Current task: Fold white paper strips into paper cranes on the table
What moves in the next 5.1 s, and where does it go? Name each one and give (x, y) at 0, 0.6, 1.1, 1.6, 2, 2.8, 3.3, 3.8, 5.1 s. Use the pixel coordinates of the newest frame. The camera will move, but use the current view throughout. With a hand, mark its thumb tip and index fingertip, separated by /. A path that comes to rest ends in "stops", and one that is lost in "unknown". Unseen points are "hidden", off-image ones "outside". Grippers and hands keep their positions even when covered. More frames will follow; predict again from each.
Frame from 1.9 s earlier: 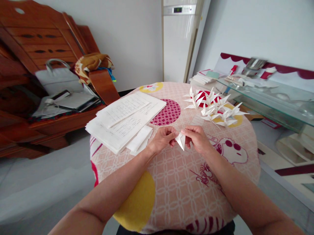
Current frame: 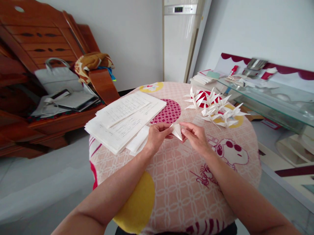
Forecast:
right hand: (181, 129)/(178, 124) (179, 133)/(178, 122) (179, 132)/(177, 124) (178, 133)/(177, 124) (180, 131)/(178, 124) (181, 131)/(178, 122) (179, 133)/(177, 120) (180, 134)/(178, 120) (179, 137)/(176, 121)

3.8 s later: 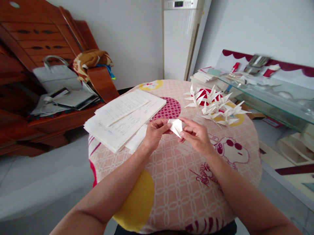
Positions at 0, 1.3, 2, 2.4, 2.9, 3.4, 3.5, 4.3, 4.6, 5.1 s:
left hand: (174, 124)/(173, 125) (178, 129)/(177, 130) (177, 132)/(179, 122) (177, 130)/(176, 128) (176, 129)/(174, 129) (176, 130)/(175, 129) (177, 130)/(175, 129) (177, 130)/(175, 127) (177, 130)/(176, 127) (179, 132)/(177, 129)

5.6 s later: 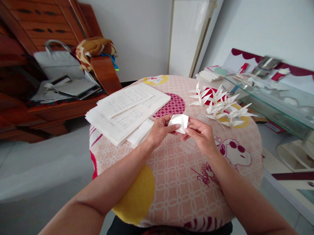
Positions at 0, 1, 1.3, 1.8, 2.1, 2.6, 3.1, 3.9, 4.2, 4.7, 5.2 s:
small folded white origami paper: (180, 123) (180, 123) (179, 123) (179, 123) (178, 123) (179, 130) (179, 135) stops
left hand: (182, 126)/(181, 121) (180, 123)/(180, 120) (180, 123)/(180, 119) (180, 123)/(180, 120) (180, 123)/(180, 120) (178, 127)/(177, 120) (172, 133)/(176, 129) (175, 138)/(175, 140) (174, 136)/(173, 138) (172, 136)/(170, 138) (172, 136)/(170, 138)
right hand: (184, 129)/(181, 118) (184, 132)/(181, 117) (185, 131)/(181, 118) (185, 130)/(182, 116) (185, 130)/(182, 116) (184, 134)/(179, 130) (184, 136)/(182, 133) (188, 141)/(185, 142) (185, 139)/(185, 143) (183, 138)/(183, 141) (183, 138)/(183, 141)

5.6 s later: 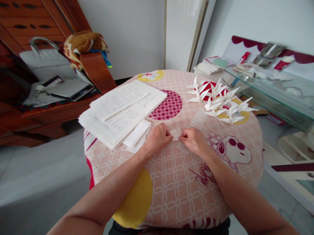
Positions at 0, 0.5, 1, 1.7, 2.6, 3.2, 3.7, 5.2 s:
left hand: (169, 135)/(167, 137) (170, 136)/(168, 137) (171, 138)/(176, 140) (173, 145)/(178, 143) (175, 143)/(183, 140) (170, 133)/(170, 126) (172, 137)/(177, 135) (172, 139)/(177, 138)
right hand: (180, 137)/(181, 140) (180, 139)/(181, 141) (182, 139)/(181, 143) (185, 141)/(184, 143) (179, 131)/(180, 132) (178, 138)/(177, 131) (183, 139)/(179, 137) (179, 133)/(178, 135)

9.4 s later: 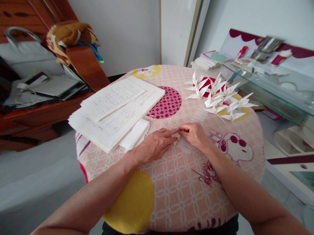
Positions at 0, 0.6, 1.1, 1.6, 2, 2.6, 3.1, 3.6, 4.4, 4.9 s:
small folded white origami paper: (176, 136) (176, 136) (175, 136) (176, 136) (175, 134) (177, 132) (179, 127) (177, 136) (176, 127) (175, 122)
left hand: (171, 144)/(178, 143) (171, 144)/(178, 143) (172, 144)/(178, 143) (172, 144)/(179, 142) (173, 144)/(178, 143) (171, 129)/(171, 122) (182, 129)/(178, 129) (179, 129)/(174, 132) (175, 123)/(169, 127) (172, 121)/(171, 121)
right hand: (180, 131)/(179, 137) (180, 131)/(179, 136) (180, 134)/(179, 138) (182, 136)/(178, 137) (181, 131)/(180, 134) (182, 131)/(184, 131) (182, 128)/(183, 131) (179, 131)/(182, 135) (179, 125)/(182, 133) (178, 129)/(176, 123)

